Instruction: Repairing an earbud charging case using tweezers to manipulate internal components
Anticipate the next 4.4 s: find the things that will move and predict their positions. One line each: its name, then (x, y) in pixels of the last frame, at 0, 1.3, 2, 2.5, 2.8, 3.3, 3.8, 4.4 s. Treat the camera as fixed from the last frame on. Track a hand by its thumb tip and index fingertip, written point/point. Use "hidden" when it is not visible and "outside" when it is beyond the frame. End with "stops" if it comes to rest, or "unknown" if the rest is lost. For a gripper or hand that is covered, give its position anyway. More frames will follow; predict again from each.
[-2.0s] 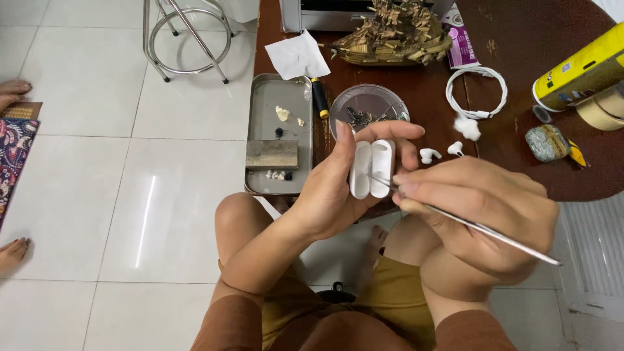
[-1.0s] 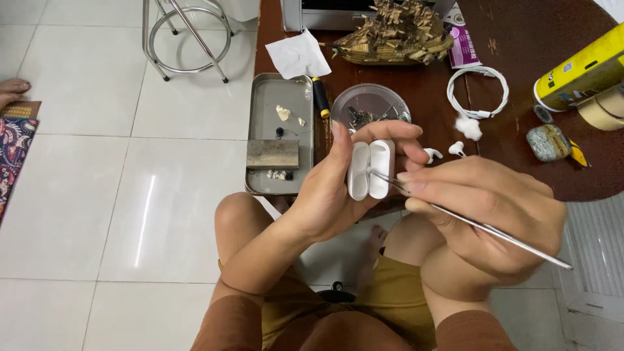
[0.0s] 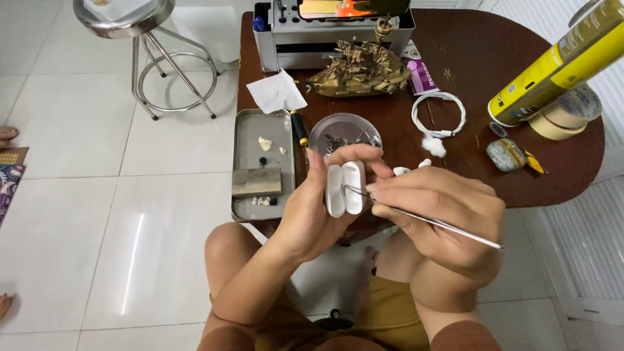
white earbud charging case: (345, 189) outside (342, 267) (331, 227) (333, 217) (337, 209) (352, 207) outside
long metal tweezers: (424, 218) (602, 292) (529, 236) (491, 189) (487, 185) (488, 180) outside outside
left hand: (313, 150)/(378, 154) (482, 348)/(484, 328) (408, 263)/(401, 254) (388, 215)/(386, 203) (387, 204)/(384, 193) (386, 195)/(384, 185) (392, 183)/(393, 170) outside
right hand: (377, 210)/(377, 198) (571, 294)/(542, 275) (497, 250)/(468, 228) (461, 201)/(438, 188) (450, 190)/(437, 180) (444, 183)/(436, 176) outside/(608, 122) outside

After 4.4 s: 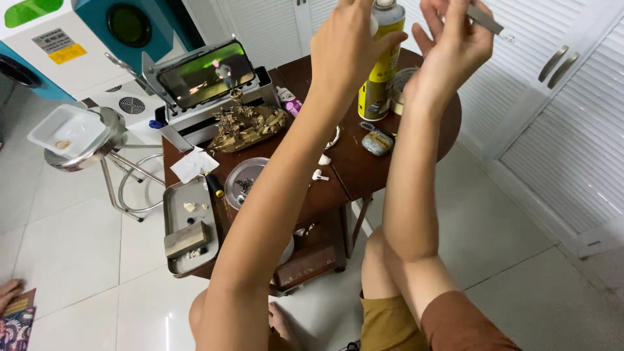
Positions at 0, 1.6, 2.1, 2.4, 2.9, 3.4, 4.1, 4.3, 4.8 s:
white earbud charging case: (372, 25) hidden (272, 208) (224, 220) (220, 243) (225, 251) (220, 256) (220, 256) (213, 248)
long metal tweezers: (478, 16) (466, 20) (412, 87) (344, 154) (290, 208) (285, 207) (277, 224) (271, 227) (271, 221)
left hand: (399, 37)/(370, 6) (402, 26)/(384, 10) (293, 198)/(275, 147) (207, 206)/(213, 174) (211, 211)/(236, 221) (218, 216)/(243, 228) (216, 221)/(235, 216) (215, 221)/(235, 215) (205, 221)/(232, 219)
right hand: outside (444, 4)/(448, 6) (432, 96)/(423, 84) (338, 144)/(346, 145) (264, 227)/(271, 214) (263, 227)/(265, 215) (259, 248)/(260, 232) (247, 248)/(258, 235) (246, 236)/(251, 229)

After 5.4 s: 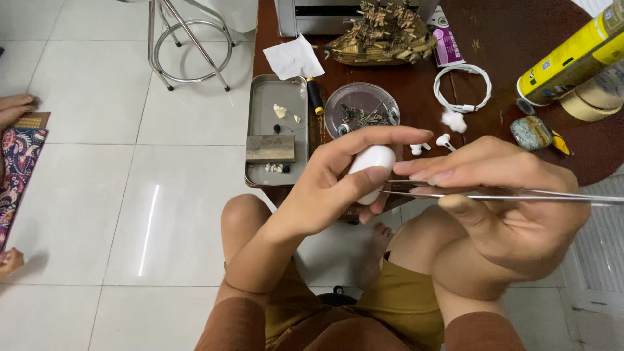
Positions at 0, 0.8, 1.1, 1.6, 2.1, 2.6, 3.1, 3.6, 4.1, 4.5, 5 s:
long metal tweezers: (507, 195) (506, 191) (508, 198) (493, 243) (507, 208) (507, 221) (504, 226) (503, 201) (509, 216) (509, 216) (507, 207)
left hand: (390, 167)/(421, 138) (389, 171)/(427, 138) (392, 168)/(427, 130) (392, 164)/(425, 118) (382, 175)/(429, 127) (387, 170)/(428, 121) (382, 155)/(419, 109) stops
right hand: (448, 196)/(446, 183) (448, 186)/(434, 178) (456, 193)/(439, 186) (432, 220)/(426, 200) (457, 202)/(457, 190) (449, 210)/(443, 195) (436, 205)/(419, 187) (464, 195)/(454, 188) (455, 201)/(450, 193) (451, 208)/(447, 190) (453, 201)/(455, 191)

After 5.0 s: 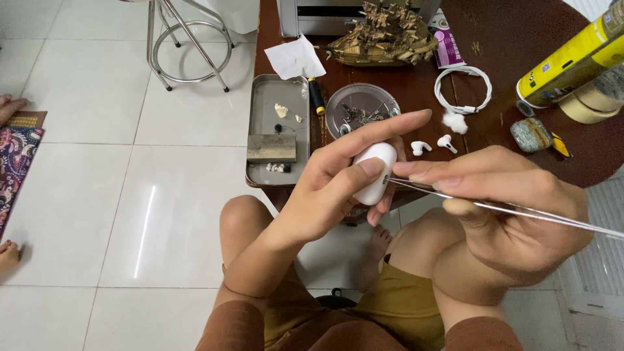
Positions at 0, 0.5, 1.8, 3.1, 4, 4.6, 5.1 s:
white earbud charging case: (373, 174) (374, 173) (358, 126) (372, 181) (372, 175) (373, 173) (379, 181)
long metal tweezers: (507, 208) (513, 204) (538, 92) (501, 216) (490, 225) (491, 222) (499, 178)
left hand: (383, 159)/(419, 116) (384, 158)/(418, 113) (365, 106)/(386, 91) (355, 151)/(396, 156) (357, 150)/(391, 147) (354, 144)/(394, 145) (360, 144)/(407, 159)
right hand: (454, 202)/(455, 192) (456, 202)/(452, 190) (517, 85)/(500, 85) (428, 203)/(429, 191) (422, 201)/(417, 189) (422, 195)/(419, 185) (434, 183)/(436, 178)

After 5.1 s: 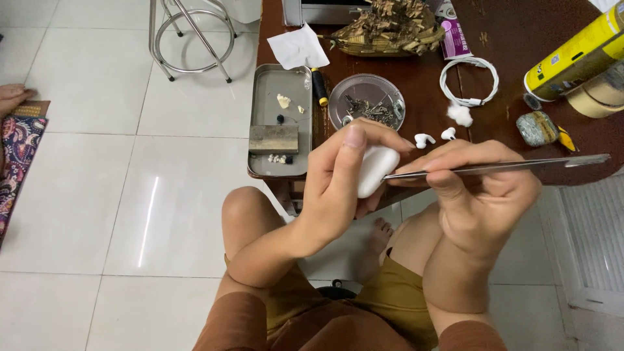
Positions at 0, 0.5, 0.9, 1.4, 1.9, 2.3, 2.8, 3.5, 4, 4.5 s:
white earbud charging case: (375, 170) (373, 162) (374, 166) (374, 169) (375, 165) (372, 164) (373, 162) (371, 158) stops
long metal tweezers: (495, 168) (490, 213) (497, 173) (498, 165) (497, 206) (497, 200) (500, 176) (494, 197) (500, 192) (495, 205)
left hand: (357, 132)/(404, 148) (359, 127)/(400, 139) (359, 127)/(404, 151) (359, 127)/(405, 151) (357, 130)/(401, 142) (352, 129)/(399, 142) (355, 124)/(402, 140) (349, 124)/(397, 134) (352, 129)/(396, 137) (350, 126)/(393, 133)
right hand: (431, 172)/(433, 167) (418, 185)/(419, 176) (421, 172)/(417, 170) (439, 171)/(431, 169) (425, 184)/(427, 176) (419, 181)/(422, 174) (435, 173)/(440, 161) (423, 183)/(427, 173) (427, 174)/(433, 169) (423, 182)/(433, 171)

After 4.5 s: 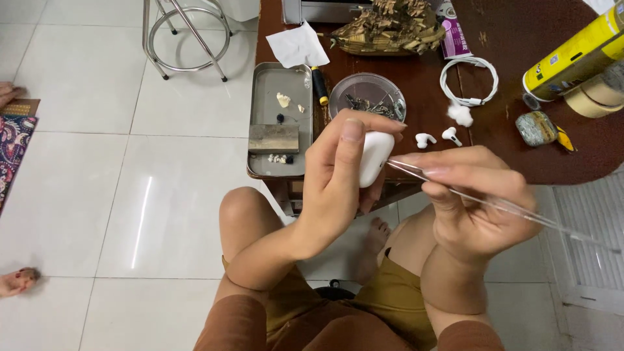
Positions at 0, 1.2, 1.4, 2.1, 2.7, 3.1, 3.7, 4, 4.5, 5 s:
white earbud charging case: (374, 158) (372, 152) (379, 159) (387, 168) (383, 167) (381, 164) (380, 161) (373, 153) (380, 161) (379, 163)
long metal tweezers: (502, 206) (479, 201) (492, 193) (508, 164) (513, 165) (510, 170) (505, 176) (470, 216) (480, 148) (489, 153)
left hand: (355, 125)/(397, 133) (350, 124)/(389, 126) (360, 126)/(398, 133) (374, 129)/(417, 151) (368, 127)/(413, 147) (362, 126)/(409, 143) (362, 126)/(406, 139) (352, 120)/(396, 129) (361, 123)/(408, 141) (360, 127)/(404, 139)
right hand: (429, 183)/(438, 172) (412, 176)/(411, 166) (424, 175)/(422, 168) (437, 169)/(428, 167) (452, 173)/(432, 169) (443, 169)/(441, 162) (436, 169)/(441, 162) (411, 182)/(411, 171) (435, 153)/(430, 149) (441, 156)/(437, 152)

